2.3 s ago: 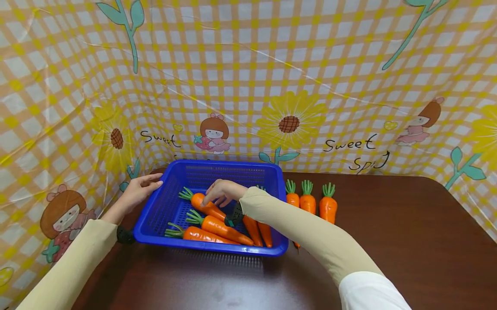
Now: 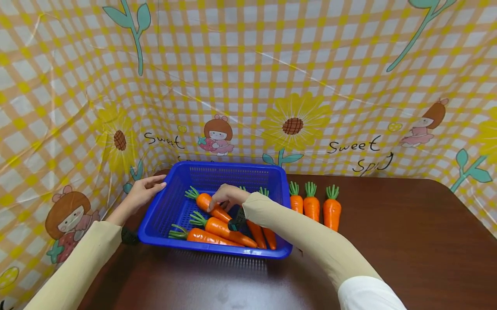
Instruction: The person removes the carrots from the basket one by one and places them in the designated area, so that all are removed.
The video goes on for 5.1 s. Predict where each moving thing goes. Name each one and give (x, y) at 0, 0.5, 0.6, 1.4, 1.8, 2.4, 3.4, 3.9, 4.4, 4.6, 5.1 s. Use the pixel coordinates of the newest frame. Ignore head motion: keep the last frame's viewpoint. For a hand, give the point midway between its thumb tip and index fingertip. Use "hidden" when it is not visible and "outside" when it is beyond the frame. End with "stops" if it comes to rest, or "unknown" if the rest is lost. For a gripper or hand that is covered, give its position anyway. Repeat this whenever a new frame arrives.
orange toy carrot with green top: (214, 208) (215, 204) (215, 203) (216, 196) (216, 194) (224, 189) (245, 182) (256, 180) (269, 178) (275, 177) (290, 180)
right hand: (225, 205) (226, 200) (226, 200) (226, 196) (225, 190) (233, 183) (253, 174) (264, 172) (278, 169) (285, 169) (301, 169)

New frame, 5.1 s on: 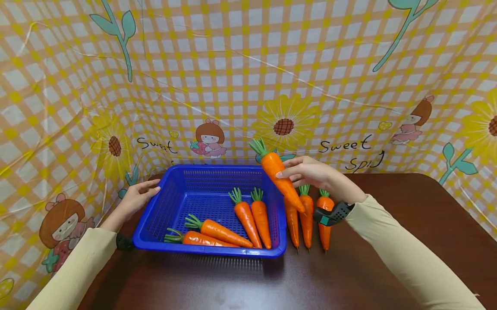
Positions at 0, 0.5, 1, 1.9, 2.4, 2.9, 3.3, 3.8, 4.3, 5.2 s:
orange toy carrot with green top: (281, 180) (294, 185) (303, 189) (311, 199) (323, 207) (330, 212) (334, 218) (330, 225) stops
right hand: (292, 169) (308, 171) (323, 177) (342, 189) (350, 197) (355, 203) (359, 209) (353, 215) (354, 214) (359, 211)

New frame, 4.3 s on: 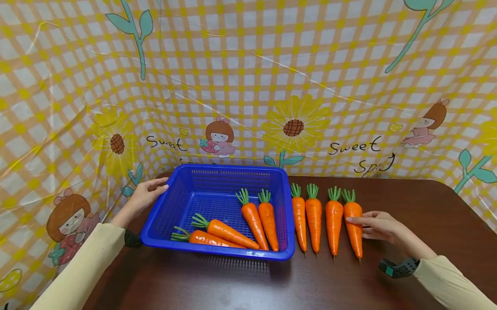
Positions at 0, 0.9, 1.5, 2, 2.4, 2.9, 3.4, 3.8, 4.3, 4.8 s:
right hand: (364, 218) (370, 215) (377, 210) (369, 199) (352, 189) (326, 181) (309, 179) (297, 179) (283, 181) (267, 183)

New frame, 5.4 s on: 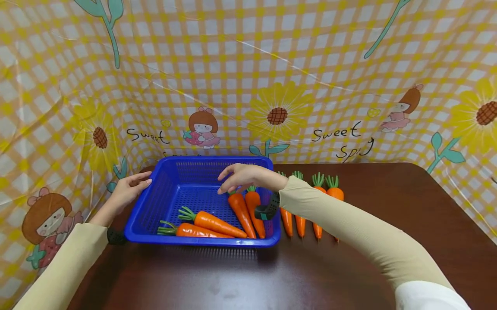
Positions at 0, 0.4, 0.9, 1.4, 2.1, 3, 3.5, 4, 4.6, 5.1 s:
orange toy carrot with green top: (217, 225) (217, 225) (217, 225) (217, 225) (217, 225) (218, 225) (218, 225) (219, 219) (217, 206) (222, 196)
right hand: (232, 186) (226, 191) (222, 201) (224, 205) (222, 217) (225, 220) (225, 221) (225, 214) (224, 202) (230, 189)

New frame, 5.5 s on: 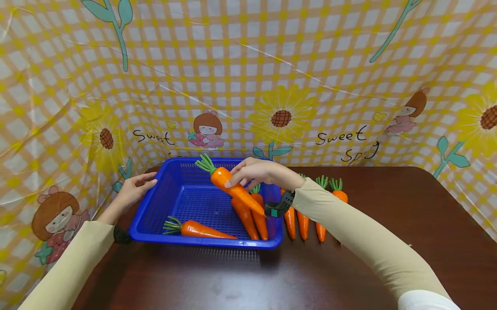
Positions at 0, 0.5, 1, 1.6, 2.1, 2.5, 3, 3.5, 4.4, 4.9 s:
orange toy carrot with green top: (235, 189) (246, 185) (256, 182) (273, 179) (287, 175) (300, 173) (320, 174) (340, 182) (360, 201) (361, 207)
right hand: (241, 180) (253, 175) (263, 171) (281, 167) (295, 161) (307, 159) (331, 158) (349, 167) (369, 187) (373, 194)

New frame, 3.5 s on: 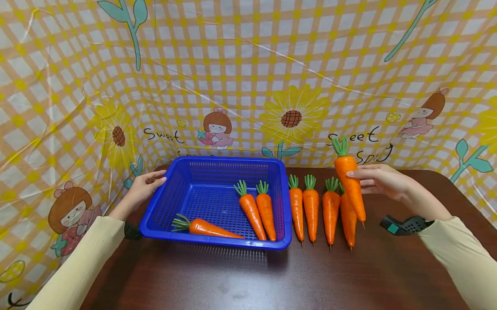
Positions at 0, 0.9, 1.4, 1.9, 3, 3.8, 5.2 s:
orange toy carrot with green top: (351, 185) (372, 205) (374, 211) (374, 218) hidden (367, 221) (366, 222)
right hand: (362, 170) (383, 191) (387, 198) (384, 206) unknown

